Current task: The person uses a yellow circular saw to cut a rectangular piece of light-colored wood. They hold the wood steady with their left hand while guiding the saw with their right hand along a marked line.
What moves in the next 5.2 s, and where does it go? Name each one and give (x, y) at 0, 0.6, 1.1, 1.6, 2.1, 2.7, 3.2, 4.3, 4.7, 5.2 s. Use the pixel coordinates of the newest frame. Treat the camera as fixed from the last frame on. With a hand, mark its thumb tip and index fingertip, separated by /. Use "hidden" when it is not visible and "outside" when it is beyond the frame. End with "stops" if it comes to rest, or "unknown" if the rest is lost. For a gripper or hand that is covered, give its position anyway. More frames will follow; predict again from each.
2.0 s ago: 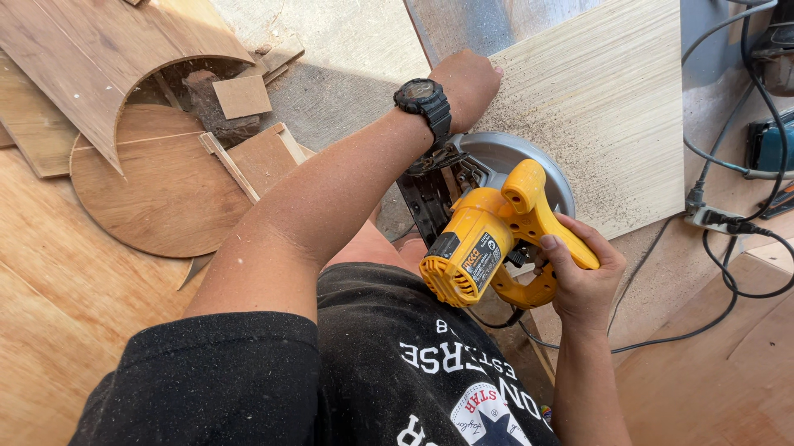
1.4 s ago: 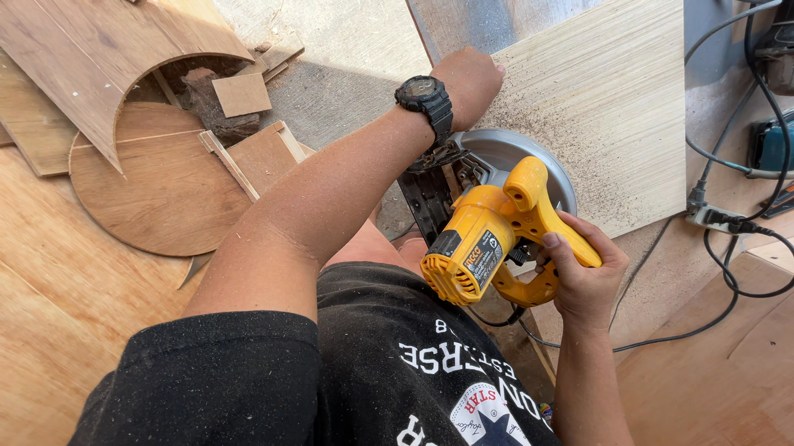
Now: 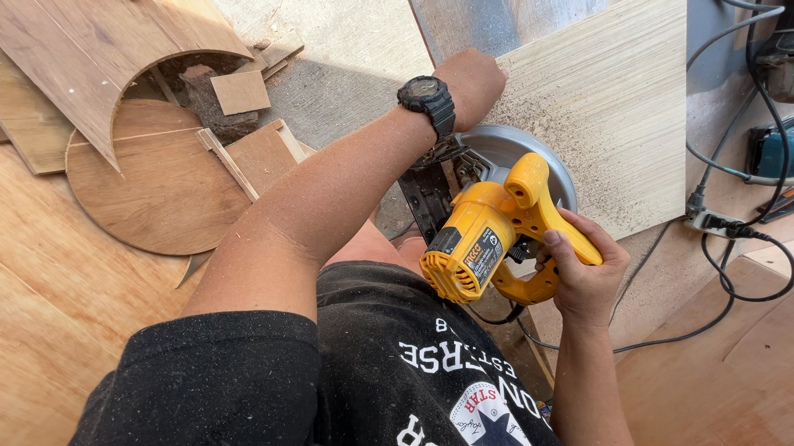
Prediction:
left hand: (477, 87)/(484, 93) (479, 83)/(478, 96) (478, 84)/(476, 97) (476, 83)/(474, 97) (475, 83)/(474, 96) (476, 81)/(475, 95) (493, 79)/(477, 83) (465, 105)/(506, 78) (464, 101)/(505, 78) (465, 98)/(505, 79)
right hand: (550, 231)/(556, 212) (549, 226)/(557, 208) (549, 224)/(556, 205) (548, 222)/(555, 203) (547, 220)/(555, 201) stops

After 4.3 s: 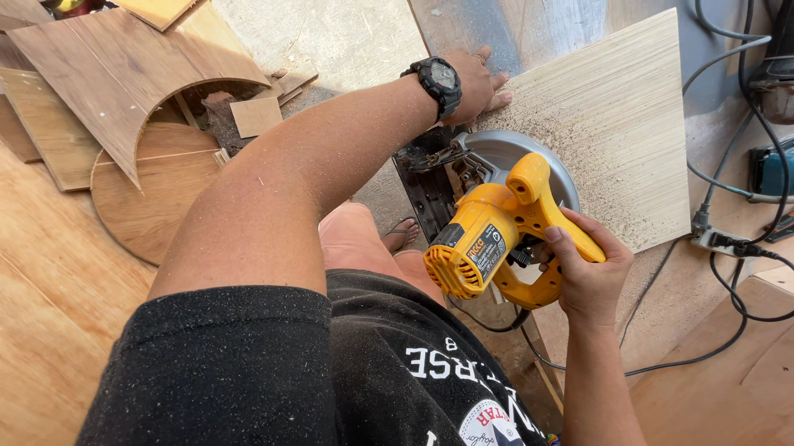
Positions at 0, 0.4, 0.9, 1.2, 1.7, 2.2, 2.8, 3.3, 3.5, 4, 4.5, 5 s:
left hand: (472, 122)/(511, 97) (470, 119)/(510, 98) (471, 116)/(510, 98) (472, 116)/(511, 100) (467, 107)/(511, 101) (469, 107)/(511, 103) (469, 102)/(511, 102) (475, 114)/(510, 105) (475, 112)/(510, 105) (472, 108)/(512, 108) (477, 107)/(511, 112) (476, 115)/(513, 101)

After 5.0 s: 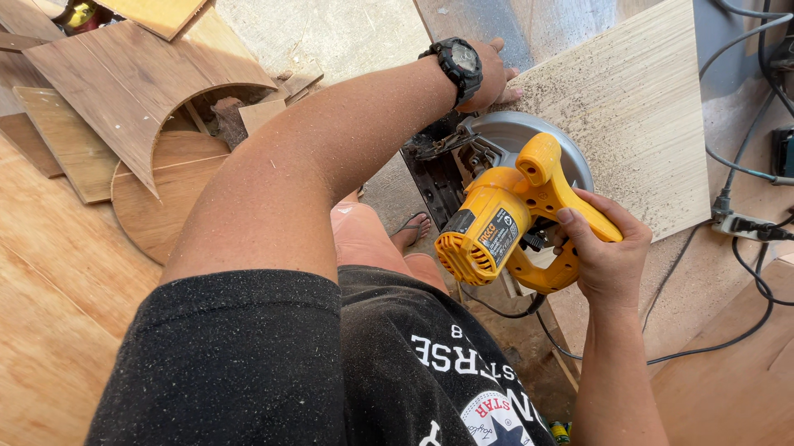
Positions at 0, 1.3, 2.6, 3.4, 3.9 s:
left hand: (481, 107)/(518, 90) (515, 98)/(512, 73) (518, 106)/(507, 80) (505, 98)/(515, 88) (516, 99)/(512, 85)

